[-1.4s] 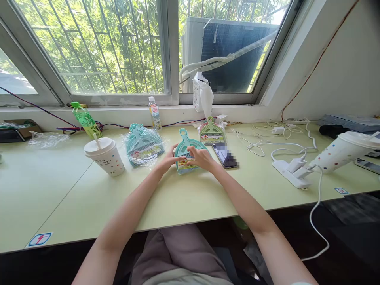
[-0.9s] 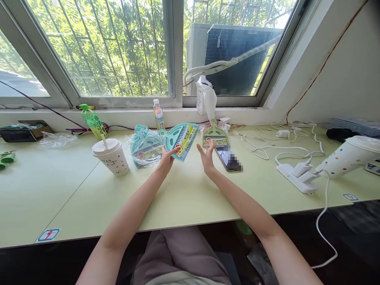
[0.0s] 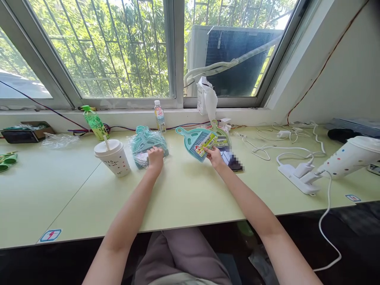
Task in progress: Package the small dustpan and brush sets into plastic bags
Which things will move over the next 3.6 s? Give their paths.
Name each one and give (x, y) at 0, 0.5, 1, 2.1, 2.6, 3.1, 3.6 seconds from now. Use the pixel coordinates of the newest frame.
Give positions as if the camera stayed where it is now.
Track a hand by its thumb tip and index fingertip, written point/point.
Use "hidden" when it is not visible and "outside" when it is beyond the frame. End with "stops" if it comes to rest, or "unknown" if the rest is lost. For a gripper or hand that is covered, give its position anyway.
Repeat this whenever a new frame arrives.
teal dustpan and brush set: (197, 142) (195, 145) (205, 142) (188, 150) (193, 146) (189, 145) (189, 150)
colorful label card: (205, 143) (204, 145) (212, 143) (197, 149) (201, 146) (199, 146) (196, 150)
clear plastic bag: (148, 149) (155, 151) (157, 135) (153, 137) (157, 134) (162, 132) (165, 150)
left hand: (165, 152)/(166, 150) (163, 151)/(165, 151) (159, 148)/(166, 149) (157, 146)/(161, 141) (164, 146)/(168, 140) (175, 147)/(171, 139) (162, 145)/(152, 138)
right hand: (203, 148)/(206, 145) (202, 149)/(205, 146) (207, 147)/(211, 143) (197, 153)/(198, 148) (199, 149)/(202, 146) (196, 150)/(199, 147) (194, 153)/(197, 149)

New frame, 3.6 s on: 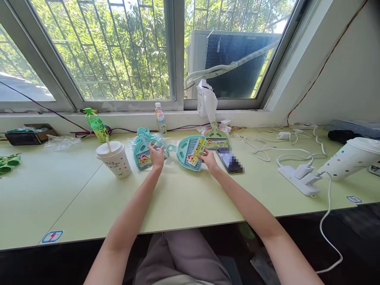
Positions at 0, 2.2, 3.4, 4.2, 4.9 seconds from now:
teal dustpan and brush set: (189, 151) (194, 142) (194, 144) (195, 141) (189, 145)
clear plastic bag: (165, 151) (192, 136) (193, 138) (195, 139) (187, 145)
left hand: (162, 146)/(153, 140) (195, 156)/(182, 141) (193, 157)/(184, 142) (188, 149)/(188, 143) (160, 141)/(175, 136)
right hand: (195, 155)/(198, 151) (206, 145)/(207, 143) (207, 144)/(205, 142) (201, 148)/(204, 143) (197, 151)/(197, 147)

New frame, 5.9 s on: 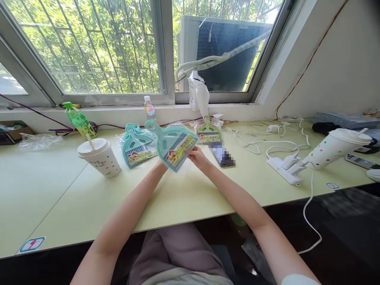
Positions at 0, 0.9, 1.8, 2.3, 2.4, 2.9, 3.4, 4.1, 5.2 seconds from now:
teal dustpan and brush set: hidden (187, 140) (182, 142) (181, 146) (180, 148) (175, 151) (171, 152) (180, 146) (179, 133)
colorful label card: (181, 150) (188, 146) (184, 145) (181, 149) (181, 150) (183, 152) (181, 152) (185, 150) (178, 142)
clear plastic bag: (175, 146) (185, 142) (180, 143) (179, 146) (179, 148) (181, 150) (180, 150) (183, 146) (174, 138)
right hand: (184, 151)/(184, 147) (191, 147)/(193, 142) (190, 146)/(189, 146) (196, 143)/(195, 144) (196, 143)/(196, 145) (197, 144)/(201, 146) (196, 143)/(200, 146) (196, 146)/(195, 142) (184, 141)/(184, 137)

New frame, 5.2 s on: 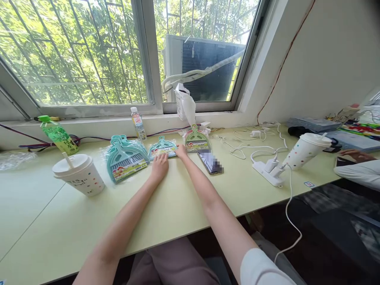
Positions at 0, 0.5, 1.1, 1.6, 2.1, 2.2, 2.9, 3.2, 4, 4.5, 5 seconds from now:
teal dustpan and brush set: (163, 148) (153, 148) stops
colorful label card: (167, 153) (159, 152) stops
light green dustpan: (197, 141) (197, 141) (196, 140) (191, 136) (161, 160) (162, 158) (167, 158) (169, 159) (166, 170) (179, 151) (177, 156)
light green brush with gray bristles: (197, 139) (197, 139) (196, 138) (191, 134) (161, 158) (162, 157) (166, 157) (168, 157) (165, 169) (178, 150) (175, 154)
colorful label card: (198, 146) (198, 146) (196, 146) (190, 143) (162, 172) (161, 171) (172, 166) (175, 165) (177, 170) (188, 155) (185, 160)
clear plastic bag: (198, 142) (198, 142) (197, 141) (192, 137) (162, 162) (163, 160) (168, 160) (168, 160) (158, 171) (128, 151) hidden
left hand: (166, 161)/(169, 154) (167, 157)/(165, 151) (169, 167)/(173, 167) (169, 161)/(171, 157) (159, 162)/(158, 160) (159, 163)/(158, 160) (159, 162)/(166, 163) (154, 158)/(160, 164) (148, 158)/(147, 161) (117, 156)/(119, 159) unknown
right hand: (173, 151)/(174, 147) (205, 140)/(207, 139) (209, 140)/(210, 141) (209, 136)/(206, 133) (173, 163)/(172, 162) (168, 165)/(170, 170) (176, 161)/(182, 157) (176, 161)/(181, 157) (178, 166)/(178, 159) (189, 152)/(193, 149) (186, 155)/(188, 152)

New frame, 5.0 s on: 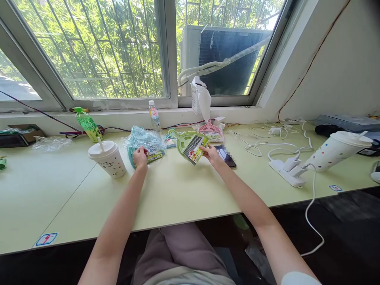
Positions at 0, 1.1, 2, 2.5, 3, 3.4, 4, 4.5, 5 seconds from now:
light green dustpan: (191, 146) (181, 157) (181, 161) (177, 167) (177, 170) (190, 172) (190, 177) (189, 176) (182, 156)
light green brush with gray bristles: (190, 145) (180, 154) (195, 159) (203, 162) (196, 165) (189, 171) (189, 174) (189, 173) (181, 154)
colorful label card: (199, 150) (244, 153) (243, 154) (243, 154) (243, 154) (243, 154) (243, 154) (243, 154) (241, 157)
right hand: (199, 147)/(202, 144) (244, 150)/(250, 142) unknown

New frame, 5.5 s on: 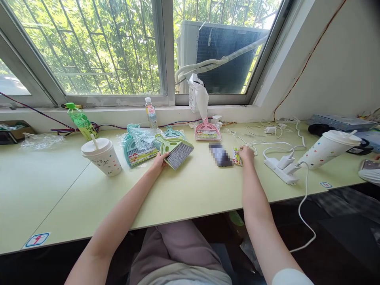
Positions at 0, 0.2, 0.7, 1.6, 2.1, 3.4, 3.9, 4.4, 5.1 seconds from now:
light green dustpan: (176, 152) (177, 152) (177, 152) (180, 151) (183, 152) (184, 145) stops
light green brush with gray bristles: (175, 150) (176, 151) (176, 150) (179, 149) (182, 150) (183, 142) stops
colorful label card: (238, 158) (238, 158) (224, 158) (183, 159) (188, 158) (188, 149) stops
left hand: (170, 152)/(168, 149) (171, 153)/(169, 148) (171, 153)/(169, 149) (177, 153)/(174, 150) (183, 161)/(177, 152) (157, 148)/(157, 139) (150, 150)/(152, 142) (138, 144)/(143, 141) (154, 152)/(165, 154)

